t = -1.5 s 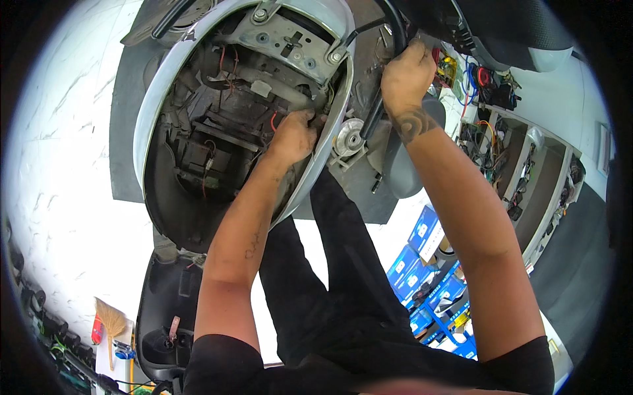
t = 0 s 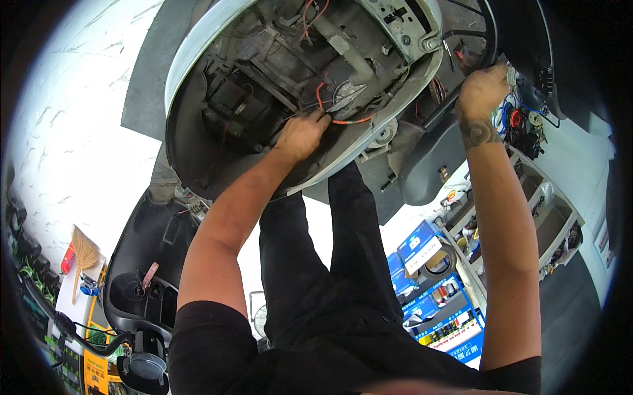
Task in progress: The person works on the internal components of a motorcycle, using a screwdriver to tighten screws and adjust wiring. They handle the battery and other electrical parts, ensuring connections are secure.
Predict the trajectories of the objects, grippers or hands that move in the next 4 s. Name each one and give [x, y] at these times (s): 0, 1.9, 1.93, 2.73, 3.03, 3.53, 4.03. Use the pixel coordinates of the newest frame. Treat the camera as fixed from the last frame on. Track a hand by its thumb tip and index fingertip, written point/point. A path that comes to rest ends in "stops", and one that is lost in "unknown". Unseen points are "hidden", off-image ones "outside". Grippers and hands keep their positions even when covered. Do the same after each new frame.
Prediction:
motor cable with blue, green and yellow leads: [338, 105] [383, 99] [384, 99] [398, 60] [404, 57] [408, 40] [408, 52]
left hand: [318, 130]/[328, 116] [389, 107]/[388, 101] [390, 106]/[387, 100] [392, 36]/[407, 34] [404, 53]/[414, 43] [411, 41]/[415, 30] [404, 39]/[410, 34]
right hand: [480, 67]/[481, 66] [489, 75]/[489, 74] [489, 75]/[488, 74] [494, 77]/[493, 70] stops

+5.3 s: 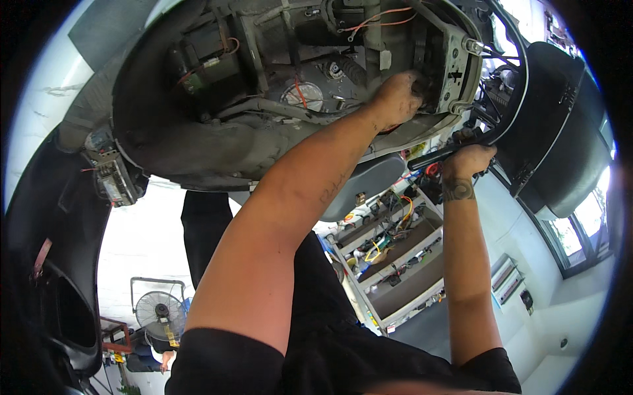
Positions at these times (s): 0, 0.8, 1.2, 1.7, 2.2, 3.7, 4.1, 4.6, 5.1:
motor cable with blue, green and yellow leads: [420, 91] [431, 91] [422, 94] [411, 98] [399, 102] [379, 103] [382, 104] [387, 107] [389, 106]
left hand: [416, 101]/[422, 86] [425, 104]/[432, 88] [422, 102]/[419, 91] [392, 117]/[396, 101] [401, 119]/[389, 93] [377, 105]/[380, 102] [381, 111]/[372, 102] [393, 115]/[379, 102] [396, 112]/[374, 104]
right hand: [480, 140]/[480, 131] [497, 143]/[480, 134] [495, 143]/[476, 132] [478, 140]/[475, 132] [474, 133]/[469, 130] [471, 124]/[464, 121] [472, 129]/[471, 122] [462, 132]/[461, 130] [454, 127]/[461, 128]

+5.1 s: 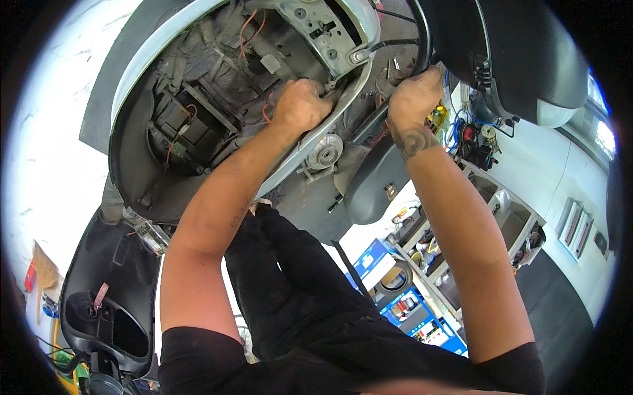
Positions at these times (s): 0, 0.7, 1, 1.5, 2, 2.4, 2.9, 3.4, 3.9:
motor cable with blue, green and yellow leads: [330, 94] [325, 80] [335, 72] [343, 63] [318, 57] [319, 70] [310, 76] [289, 86] [279, 85]
left hand: [338, 96]/[318, 99] [317, 64]/[323, 61] [331, 58]/[344, 56] [346, 77]/[351, 61] [339, 57]/[343, 64] [331, 62]/[337, 71] [314, 64]/[326, 72] [309, 79]/[309, 79] [300, 79]/[299, 80]
right hand: [408, 76]/[417, 73] [416, 76]/[421, 74] [432, 75]/[433, 67] [444, 77]/[444, 70] [444, 81]/[441, 76] [435, 85]/[437, 80] [434, 80]/[429, 81] [431, 77]/[432, 73] [382, 81]/[383, 66]

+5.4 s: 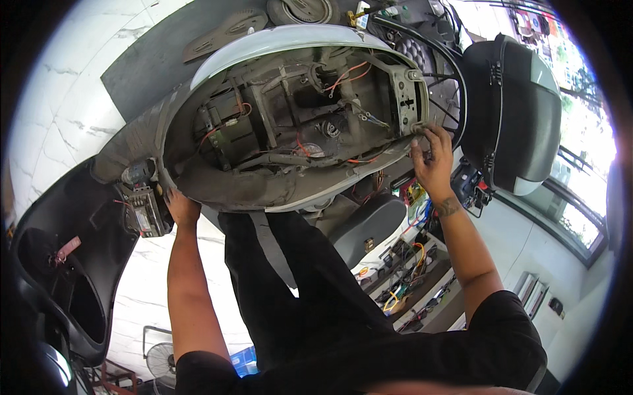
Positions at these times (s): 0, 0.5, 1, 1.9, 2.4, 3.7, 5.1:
black motor controller with label and green sticker: hidden [204, 264] [310, 149] [293, 226] [282, 237] [183, 203] [183, 203]
silver finned motor controller: [147, 211] [147, 211] [147, 211] [147, 211] [147, 207] [136, 173] [154, 158]
cordless drill: [139, 173] [139, 173] [139, 173] [139, 173] [139, 173] [147, 195] [139, 209]
motor cable with blue, green and yellow leads: [374, 119] [361, 121] [358, 106] [372, 117] stops
left hand: [196, 196]/[182, 179] [231, 269]/[188, 256] [335, 162]/[288, 122] [296, 259]/[271, 205] [166, 216]/[136, 219] [143, 208]/[147, 207] [154, 231]/[157, 224]
right hand: [416, 140]/[425, 129] [364, 130]/[369, 111] [366, 107]/[365, 93] [298, 233]/[295, 189] [291, 228]/[284, 191] [143, 188]/[139, 158] [122, 182]/[123, 174]

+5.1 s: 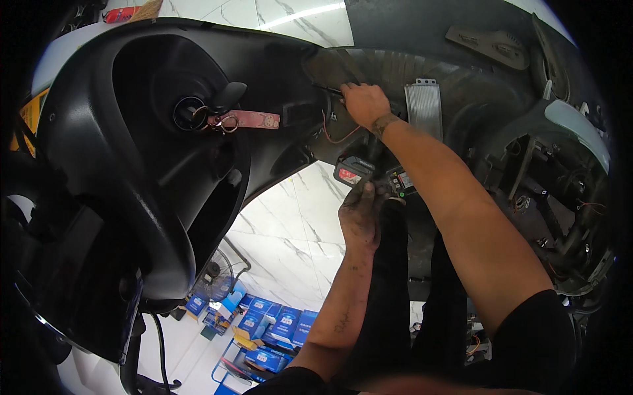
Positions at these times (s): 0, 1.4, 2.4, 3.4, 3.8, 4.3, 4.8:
black motor controller with label and green sticker: [402, 182] [402, 182] [404, 212] [573, 253] [588, 233] [583, 229] [582, 239]
cordless drill: [368, 148] [371, 134] [371, 134] hidden hidden hidden hidden
black socket screwdriver: [335, 93] [420, 244] [499, 359] [567, 342] [562, 333] [563, 323] [576, 311]
left hand: [369, 185]/[373, 178] [395, 239]/[396, 228] [411, 218]/[387, 196] [560, 254]/[573, 232] [579, 234]/[588, 208] [582, 226]/[578, 198] [577, 244]/[581, 207]
right hand: [341, 98]/[345, 92] [431, 229]/[429, 242] [503, 329]/[490, 337] [564, 325]/[556, 327] [559, 318]/[551, 318] [558, 320]/[551, 310] [565, 318]/[565, 299]

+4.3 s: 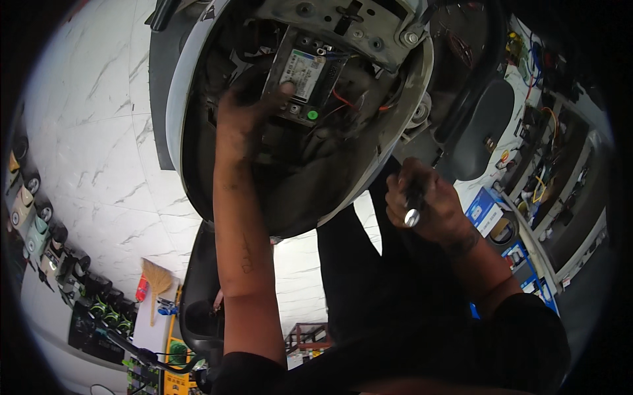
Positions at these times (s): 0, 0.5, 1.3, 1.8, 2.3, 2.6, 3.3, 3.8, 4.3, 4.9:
black motor controller with label and green sticker: [302, 77] [306, 95] [287, 112] [288, 105] [285, 99] [286, 95] [292, 108] [319, 147] [331, 156] [344, 165]
black socket screwdriver: [413, 202] [428, 147] [400, 166] [381, 158] [378, 138] [378, 137] [391, 137] [417, 167] [468, 131] [461, 131]
motor cable with blue, green and yellow leads: [334, 54] [334, 54] [334, 54] [335, 58] [331, 58] [331, 57] [334, 60] [334, 60] [349, 62] [361, 68]
left hand: [294, 86]/[275, 66] [321, 98]/[289, 57] [302, 55]/[285, 57] [312, 55]/[303, 51] [307, 49]/[298, 51] [307, 50]/[298, 40] [328, 78]/[309, 46] [328, 89]/[309, 77] [337, 87]/[326, 64] [360, 101]/[350, 90]
right hand: [432, 180]/[399, 188] [453, 150]/[416, 135] [430, 163]/[398, 155] [419, 155]/[395, 154] [417, 143]/[396, 139] [417, 142]/[397, 138] [424, 146]/[400, 134] [424, 192]/[389, 155] [455, 171]/[423, 129] [449, 163]/[429, 135]

